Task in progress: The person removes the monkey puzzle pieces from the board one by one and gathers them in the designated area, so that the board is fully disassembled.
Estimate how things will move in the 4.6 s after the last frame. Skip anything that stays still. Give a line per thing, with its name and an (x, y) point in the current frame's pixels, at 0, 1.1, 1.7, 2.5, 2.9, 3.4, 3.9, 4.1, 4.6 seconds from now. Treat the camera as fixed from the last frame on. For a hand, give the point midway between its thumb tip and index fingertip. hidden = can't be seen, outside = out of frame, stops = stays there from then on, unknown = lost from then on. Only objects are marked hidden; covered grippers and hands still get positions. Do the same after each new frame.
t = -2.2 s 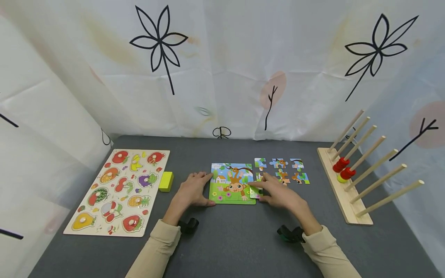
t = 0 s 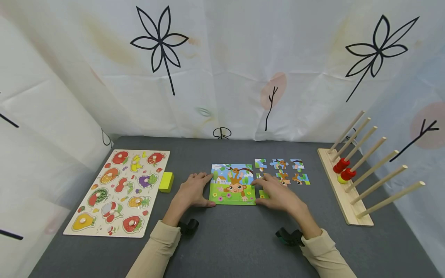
right hand: (252, 195) (226, 198) stops

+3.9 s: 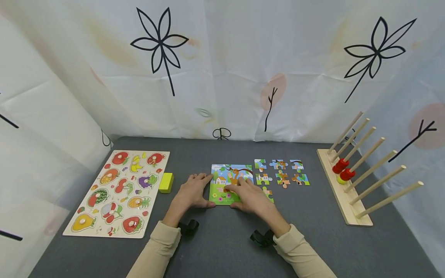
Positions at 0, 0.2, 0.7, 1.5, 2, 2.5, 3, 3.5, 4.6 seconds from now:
green jigsaw edge piece with pink flower: (232, 198) (232, 197) (232, 196) (233, 194) (242, 195) (258, 198) (276, 199) (285, 197) (287, 197)
right hand: (226, 200) (226, 199) (228, 200) (229, 196) (238, 197) (255, 199) (272, 198) (284, 197) (288, 199)

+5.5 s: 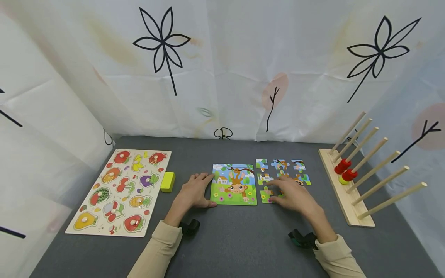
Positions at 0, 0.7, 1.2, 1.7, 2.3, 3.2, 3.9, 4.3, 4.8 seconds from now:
green jigsaw corner piece with orange patch: (249, 197) (249, 197) (249, 197) (249, 197) (248, 196) (248, 195) (257, 192) (276, 194) (303, 196)
right hand: (267, 194) (245, 194) (240, 199) (240, 199) (240, 200) (243, 199) (254, 195) (271, 197) (299, 199)

